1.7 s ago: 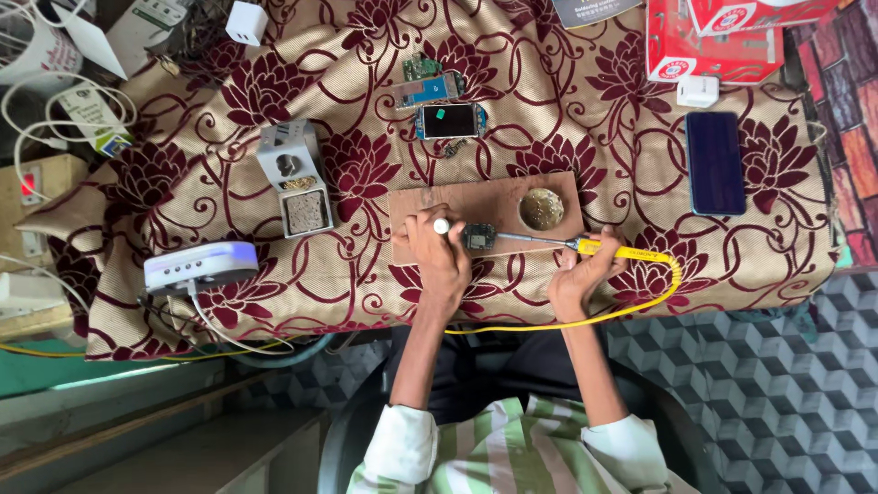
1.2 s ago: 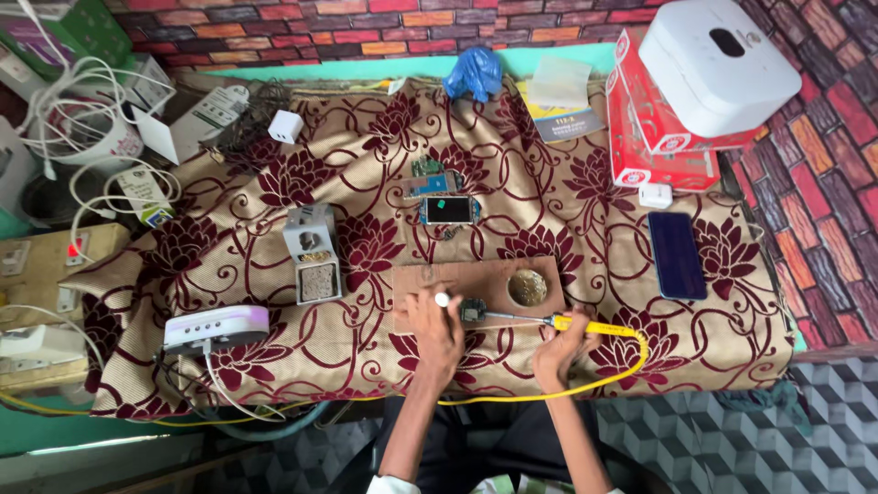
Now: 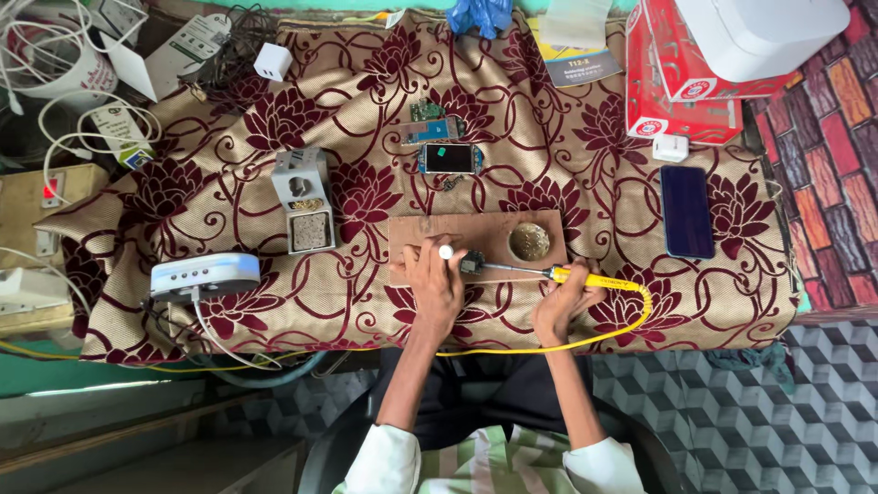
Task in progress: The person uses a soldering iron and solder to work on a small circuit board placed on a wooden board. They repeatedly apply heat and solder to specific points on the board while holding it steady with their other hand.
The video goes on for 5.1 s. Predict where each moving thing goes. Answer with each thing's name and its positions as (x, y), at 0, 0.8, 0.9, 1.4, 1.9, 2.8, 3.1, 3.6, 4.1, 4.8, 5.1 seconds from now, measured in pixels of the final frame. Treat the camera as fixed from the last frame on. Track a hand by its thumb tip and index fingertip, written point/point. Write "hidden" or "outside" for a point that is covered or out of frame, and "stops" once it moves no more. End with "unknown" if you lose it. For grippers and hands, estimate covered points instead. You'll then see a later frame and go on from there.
yellow soldering iron: (561, 276) (525, 246) (526, 246) (539, 240) (539, 240) (547, 252) (534, 253) (542, 247) (619, 271) (582, 270) (578, 273)
green screwdriver with white cap: (447, 254) (445, 249) (443, 251) (449, 263) (428, 262) (424, 241) (431, 245) (424, 243) (427, 239) (427, 230) (422, 228)
left hand: (462, 244)/(452, 238) (458, 241)/(450, 239) (460, 242)/(450, 244) (464, 257)/(453, 256) (435, 261)/(445, 264) (431, 247)/(444, 251) (445, 251)/(452, 254) (436, 247)/(447, 252) (436, 237)/(446, 247) (435, 235)/(437, 233) (433, 232)/(430, 225)
right hand: (576, 261)/(575, 264) (505, 233)/(524, 254) (509, 232)/(527, 253) (521, 222)/(532, 246) (519, 232)/(522, 242) (525, 233)/(534, 255) (507, 259)/(507, 256) (515, 239)/(499, 232) (663, 260)/(629, 269) (600, 262)/(590, 280) (601, 258)/(589, 277)

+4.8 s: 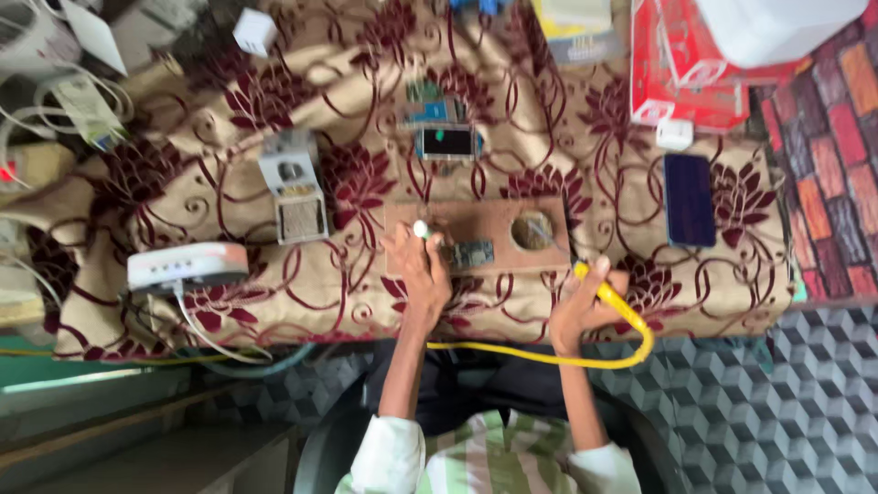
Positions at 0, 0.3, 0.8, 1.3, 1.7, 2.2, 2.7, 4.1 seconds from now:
yellow soldering iron: (583, 272) (580, 275) (593, 277) (571, 282) (568, 281) (570, 277) (565, 273) (559, 296)
left hand: (433, 237)/(435, 234) (430, 233)/(427, 225) (438, 239)/(443, 242) (442, 242)/(449, 231) (437, 242)/(444, 246) (430, 242)/(442, 242) (426, 237)/(439, 231) (434, 255)/(439, 243)
right hand: (603, 264)/(591, 281) (603, 260)/(591, 278) (622, 265)/(599, 278) (605, 275)/(577, 284) (599, 271)/(579, 279) (601, 261)/(576, 276) (597, 260)/(572, 272) (564, 278)/(558, 289)

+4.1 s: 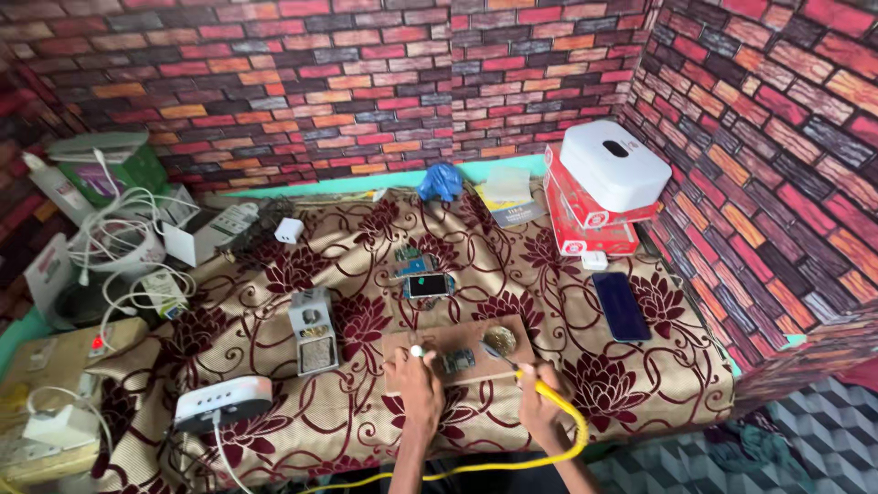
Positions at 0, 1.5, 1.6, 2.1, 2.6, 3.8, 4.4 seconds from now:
yellow soldering iron: (525, 379) (519, 365) (518, 361) (514, 357) (503, 342) (484, 327) (495, 342)
left hand: (428, 362)/(431, 351) (427, 364)/(430, 351) (427, 363)/(430, 351) (418, 359)/(430, 350) (418, 351)/(429, 350) stops
right hand: (525, 362)/(525, 374) (534, 349)/(520, 358) (531, 348)/(517, 357) (524, 338)/(515, 354) (498, 326)/(504, 344) (461, 327)/(481, 328) (475, 340)/(490, 345)

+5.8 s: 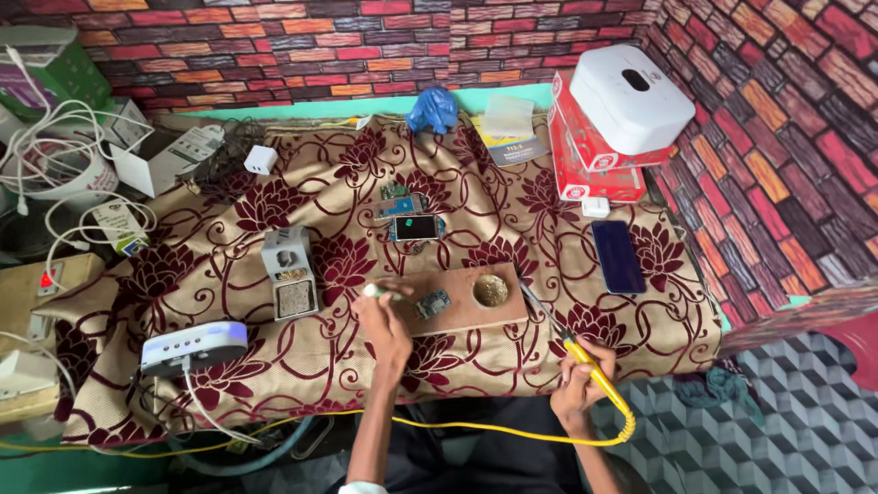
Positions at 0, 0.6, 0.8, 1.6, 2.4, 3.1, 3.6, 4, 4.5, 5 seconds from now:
yellow soldering iron: (573, 349) (551, 341) (543, 331) (537, 326) (553, 354) (519, 326) (519, 329) (515, 327) stops
green screwdriver with white cap: (380, 292) (414, 294) (420, 302) (402, 297) (377, 305) (392, 304) stops
left hand: (384, 300)/(402, 294) (413, 297)/(431, 300) (416, 314)/(432, 309) (401, 305)/(419, 301) (384, 304)/(399, 306) (395, 306)/(407, 310) stops
right hand: (584, 364)/(581, 344) (559, 345)/(556, 335) (554, 331)/(547, 326) (554, 328)/(543, 334) (575, 345)/(555, 358) (541, 318)/(521, 328) (539, 320)/(521, 332) (534, 318)/(519, 332) (538, 312)/(522, 322) (533, 313)/(519, 321)

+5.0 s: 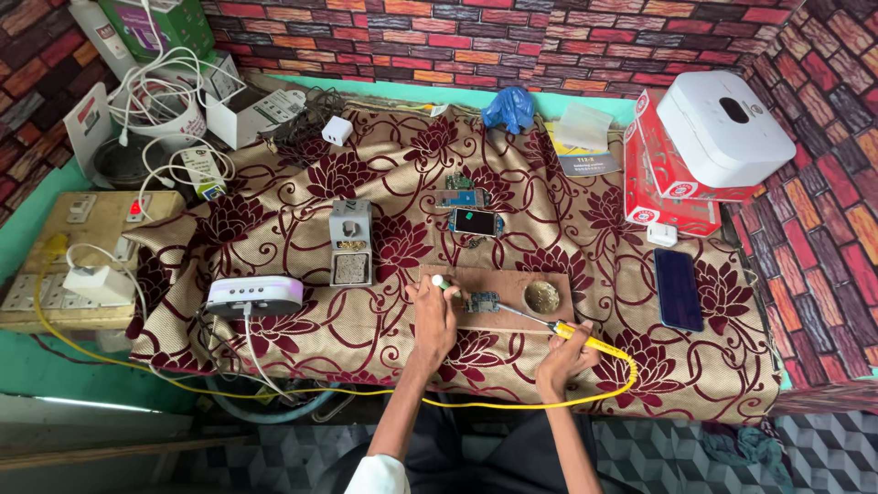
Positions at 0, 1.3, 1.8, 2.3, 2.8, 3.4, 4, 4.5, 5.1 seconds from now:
yellow soldering iron: (564, 329) (565, 332) (562, 331) (556, 318) (536, 295) (533, 292) (549, 316) (629, 343) (618, 346)
left hand: (445, 288)/(461, 297) (446, 289)/(462, 298) (446, 289)/(460, 297) (447, 289)/(462, 297) (449, 292)/(461, 295) (446, 290)/(457, 292) (441, 291)/(456, 299) (431, 286)/(440, 291) (432, 287)/(447, 292)
right hand: (583, 324)/(566, 329) (582, 326)/(566, 332) (580, 325)/(564, 336) (574, 306)/(560, 319) (545, 283)/(545, 297) (532, 276)/(536, 293) (563, 303)/(559, 309) (664, 344)/(629, 352) (666, 355)/(626, 343)

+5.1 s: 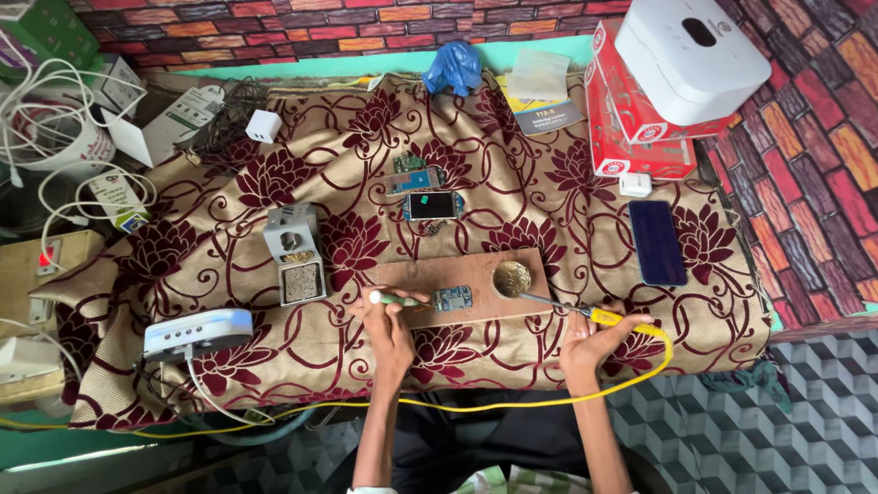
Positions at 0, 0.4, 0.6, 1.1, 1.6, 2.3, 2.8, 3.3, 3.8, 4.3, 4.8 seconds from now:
yellow soldering iron: (601, 317) (589, 312) (587, 311) (571, 313) (586, 336) (601, 348) (562, 312) (552, 308) (533, 305) (496, 274) (495, 275)
green screwdriver with white cap: (390, 299) (395, 299) (391, 300) (390, 298) (394, 298) (392, 294) (393, 295) (393, 291) (387, 286) (390, 292) (414, 286)
left hand: (387, 297)/(405, 298) (402, 294)/(411, 298) (393, 299)/(401, 301) (392, 297)/(404, 298) (395, 299)/(414, 292) (392, 299)/(414, 295) (396, 299)/(416, 293) (398, 291)/(414, 288) (393, 287)/(410, 286) (396, 293)/(417, 295) (413, 291)/(431, 292)
right hand: (651, 321)/(609, 312) (638, 324)/(599, 312) (636, 332)/(599, 314) (603, 331)/(578, 309) (629, 352)/(595, 336) (659, 368)/(613, 346) (606, 315)/(565, 311) (589, 303)/(557, 305) (557, 290)/(535, 297) (485, 280)/(467, 258) (485, 275)/(472, 253)

